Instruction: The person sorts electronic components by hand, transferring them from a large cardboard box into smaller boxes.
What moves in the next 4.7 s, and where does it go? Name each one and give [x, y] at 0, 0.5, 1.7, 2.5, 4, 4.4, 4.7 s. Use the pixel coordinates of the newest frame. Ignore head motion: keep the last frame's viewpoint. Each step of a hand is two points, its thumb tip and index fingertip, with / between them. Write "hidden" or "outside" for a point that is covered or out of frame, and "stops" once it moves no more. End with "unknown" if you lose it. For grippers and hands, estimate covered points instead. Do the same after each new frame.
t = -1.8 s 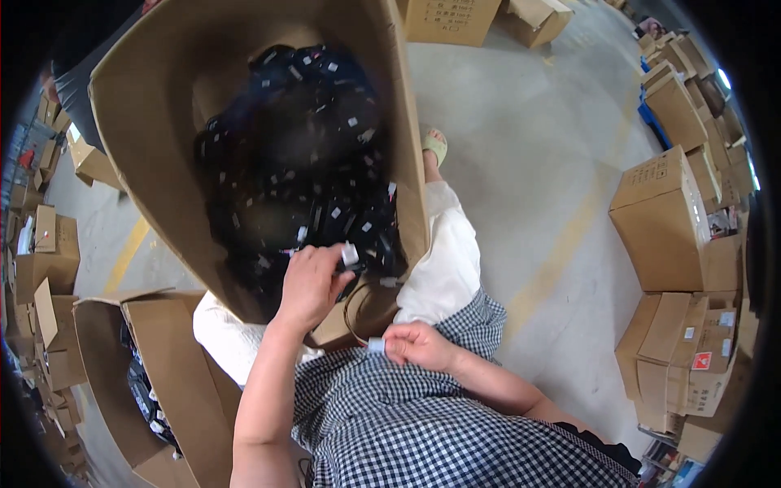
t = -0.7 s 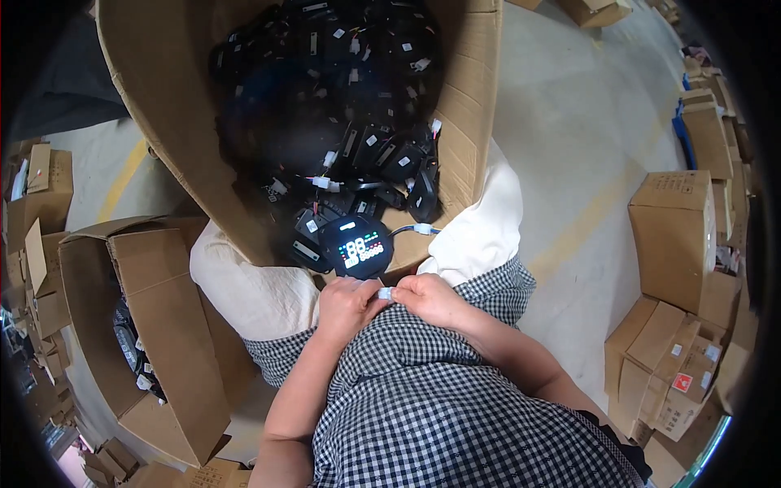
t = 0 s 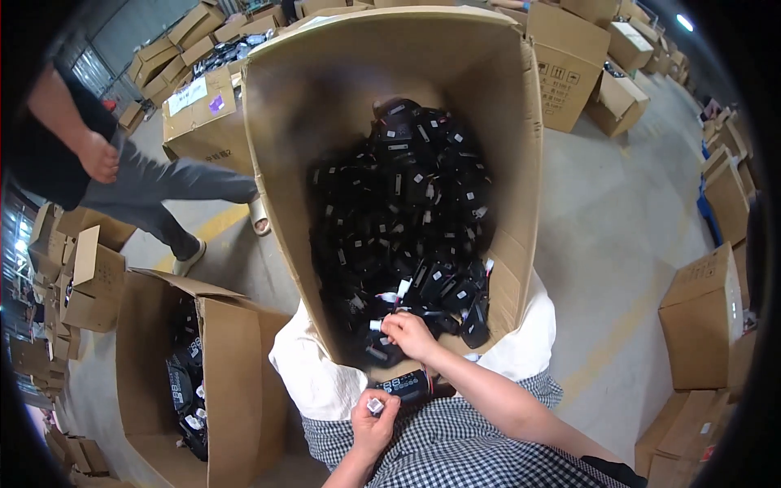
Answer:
multicolored test cable with white plug: [427, 376] [455, 347] [435, 360] [459, 342] [457, 348] [445, 347] [442, 347]
black display unit with white connector: [400, 390] [393, 369] [386, 377] [377, 363] stops
black display unit with white connector: [381, 348] [429, 352] [405, 361] [396, 349] [388, 348] hidden hidden
black display unit with white connector: hidden hidden [436, 315] [429, 346] [422, 343] [403, 336] [391, 333]
black display unit with white connector: hidden hidden hidden hidden [471, 275] [444, 321] [438, 327]
left hand: [394, 396]/[389, 397] [417, 387]/[419, 375] [420, 407]/[421, 397] [414, 390]/[415, 372] [414, 388]/[408, 386] [391, 377]/[389, 374] [384, 367]/[381, 363]
right hand: [381, 327]/[381, 327] [428, 395]/[426, 391] [382, 324]/[384, 325] [423, 394]/[420, 388] [473, 292]/[470, 297] [437, 299]/[439, 302] [440, 318]/[440, 316]

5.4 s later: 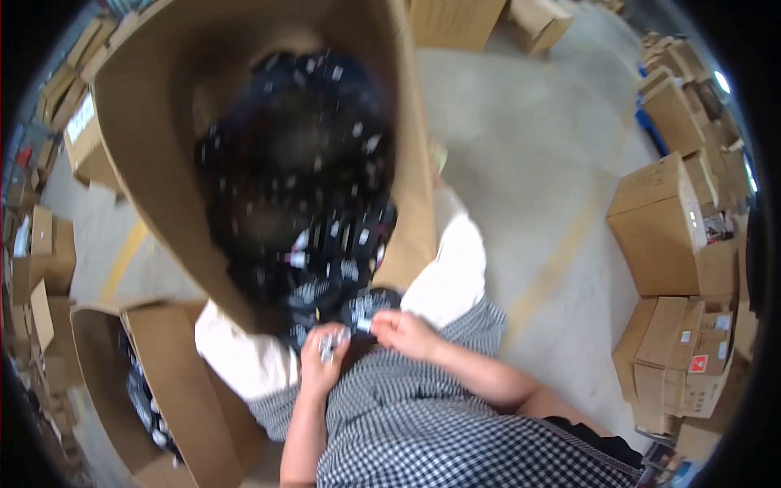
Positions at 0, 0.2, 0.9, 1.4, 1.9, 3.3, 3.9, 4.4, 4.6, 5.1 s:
multicolored test cable with white plug: [364, 326] [361, 341] [366, 353] [348, 321] [357, 297] [359, 296] [354, 295] [351, 292] stops
black display unit with white connector: [370, 306] [372, 304] [335, 303] [89, 408] [129, 383] hidden hidden hidden hidden hidden
black display unit with white connector: hidden hidden hidden [334, 279] [348, 274] [326, 307] [317, 301] [299, 296] hidden hidden
black display unit with white connector: hidden hidden hidden hidden hidden [300, 279] [296, 278] [298, 273] [311, 304] [308, 308]
left hand: [346, 342]/[339, 333] [357, 348]/[352, 337] [309, 292]/[303, 280] unknown
right hand: [372, 327]/[373, 337] [366, 338]/[374, 341] [395, 349]/[404, 360] [375, 294]/[379, 308] [369, 256]/[367, 259] [372, 333]/[377, 332] [373, 296]/[377, 305] [368, 302]/[369, 305] [358, 321]/[363, 318] [358, 322]/[364, 334]

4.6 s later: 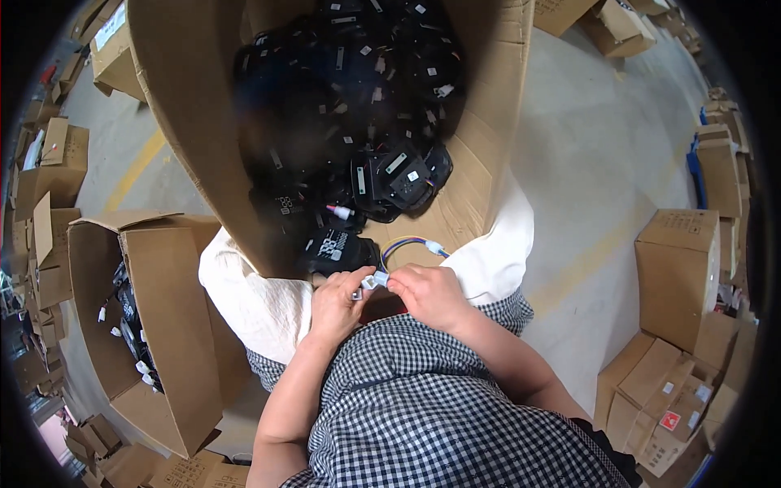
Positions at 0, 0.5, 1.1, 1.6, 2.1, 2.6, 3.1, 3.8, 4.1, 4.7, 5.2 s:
multicolored test cable with white plug: [395, 245] [396, 246] [393, 259] [386, 254] [388, 260] [389, 254] [390, 263] [362, 281] [368, 278] [389, 266] [385, 263]
black display unit with white connector: [340, 251] [335, 255] [348, 256] [339, 262] [327, 276] [315, 293] [303, 312] hidden hidden hidden hidden
black display unit with white connector: hidden hidden [330, 216] [318, 210] [305, 204] [347, 272] [346, 296] [117, 329] [109, 346] stops
black display unit with white connector: [286, 207] [286, 207] [286, 207] [286, 207] [286, 207] [286, 207] [286, 207] [286, 207] [286, 207] [295, 234] [328, 275]
left hand: [369, 289]/[370, 270] [368, 290]/[366, 277] [371, 282]/[361, 282] [316, 221]/[313, 217] [319, 239]/[317, 227] [334, 294]/[337, 268] [342, 351]/[347, 334] [98, 342]/[91, 339] [135, 310]/[108, 305] [341, 274]/[335, 266] [375, 313]/[370, 301]
right hand: [393, 284]/[398, 281] [389, 283]/[391, 297] [421, 258]/[420, 268] [414, 239]/[415, 253] [420, 250]/[414, 262] [364, 294]/[363, 308] [370, 359]/[379, 360] [399, 307]/[401, 319] [413, 294]/[411, 306] [403, 286]/[397, 292] [378, 303]/[378, 312]

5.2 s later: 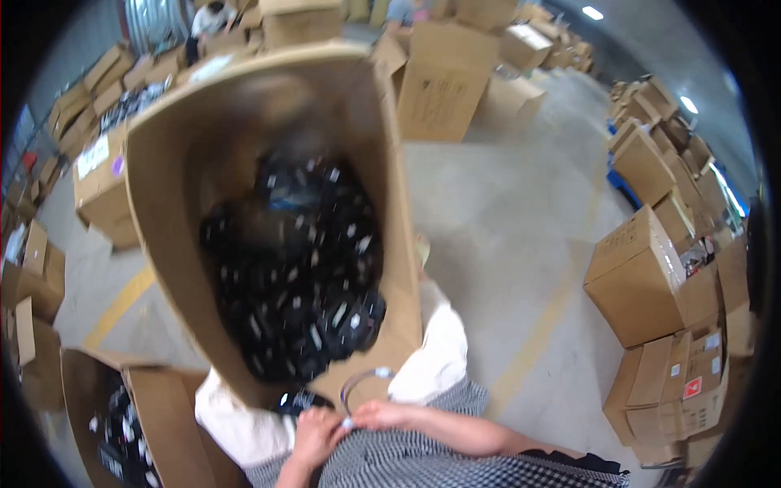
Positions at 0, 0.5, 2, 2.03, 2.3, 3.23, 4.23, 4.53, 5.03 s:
multicolored test cable with white plug: [348, 388] [349, 385] [365, 363] [365, 363] [367, 367] [371, 367] [368, 369] [373, 357] [351, 368]
black display unit with white connector: hidden hidden [337, 379] [337, 379] [347, 383] [348, 387] [350, 387] [350, 375] [308, 372]
left hand: [349, 428]/[343, 420] [358, 430]/[357, 419] [334, 405]/[327, 389] [336, 407]/[330, 393] [331, 405]/[330, 401] [344, 419]/[345, 414] [347, 426]/[344, 422] [356, 422]/[350, 407] [309, 405]/[306, 397]
right hand: [350, 420]/[353, 427] [362, 420]/[370, 429] [335, 412]/[329, 407] [335, 413]/[329, 407] [353, 409]/[353, 410] [360, 420]/[361, 417] [362, 423]/[365, 422] [364, 409]/[367, 408] [352, 319]/[348, 319]

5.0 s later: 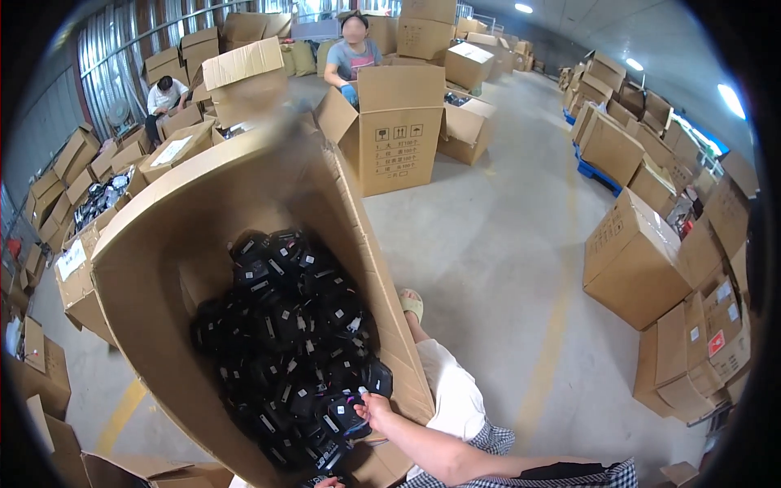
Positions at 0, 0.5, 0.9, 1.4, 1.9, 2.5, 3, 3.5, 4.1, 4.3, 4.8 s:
multicolored test cable with white plug: [371, 439] [363, 440] [391, 434] [395, 439] [393, 437] [389, 437] [388, 435] [372, 445] [379, 445] [378, 446] [369, 446]
black display unit with white connector: [348, 415] [346, 422] [372, 453] [377, 458] [375, 457] [365, 454] [351, 449] [334, 447] [341, 450] stops
left hand: [338, 486]/[333, 480] [339, 484]/[335, 479] [364, 481]/[358, 468] [362, 481]/[356, 474] outside outside outside/[361, 483] [343, 485]/[332, 482] [348, 480]/[339, 476] stops
right hand: [360, 393]/[357, 394] [357, 410]/[352, 411] [370, 483]/[362, 480] [377, 469]/[377, 467] [399, 484]/[395, 483] [388, 486]/[386, 484] [378, 458]/[377, 458] [343, 409]/[345, 407] [350, 405]/[352, 403] [350, 404]/[351, 403] [331, 405]/[330, 402]

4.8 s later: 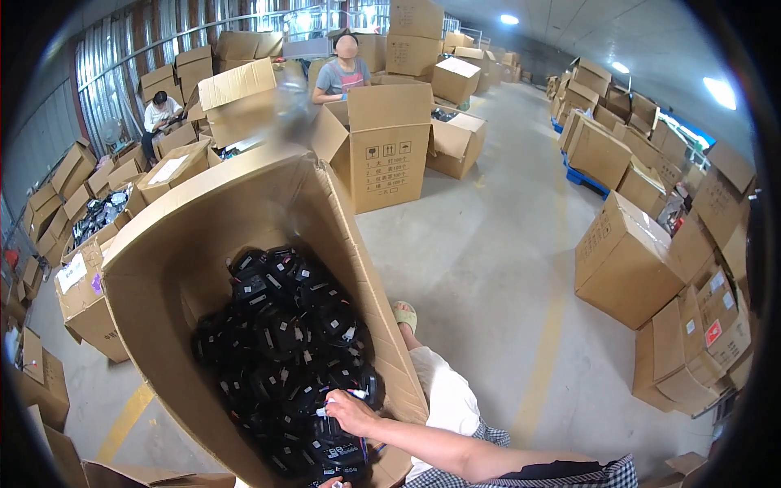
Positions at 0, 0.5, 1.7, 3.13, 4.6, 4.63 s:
multicolored test cable with white plug: [367, 451] [390, 442] [390, 446] hidden [380, 442] [380, 442]
black display unit with white connector: [336, 429] [328, 454] [345, 464] [330, 469] hidden hidden
black display unit with yellow wire: hidden hidden hidden [353, 452] [352, 470] [352, 471]
left hand: [349, 484]/[339, 478] [345, 485]/[335, 479] outside/[355, 486] [349, 485]/[342, 485] outside outside
right hand: [329, 412]/[329, 410] [357, 475]/[356, 469] [379, 479]/[382, 476] [349, 425]/[347, 418] outside/[402, 487] outside

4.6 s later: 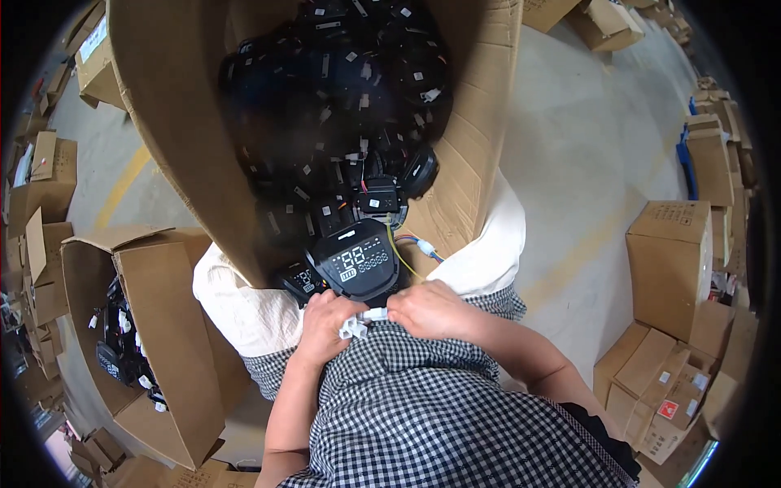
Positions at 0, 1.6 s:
multicolored test cable with white plug: [406, 239] [388, 259]
left hand: [354, 324]/[361, 311] [122, 345]/[109, 347]
right hand: [392, 315]/[401, 312] [451, 243]/[440, 252]

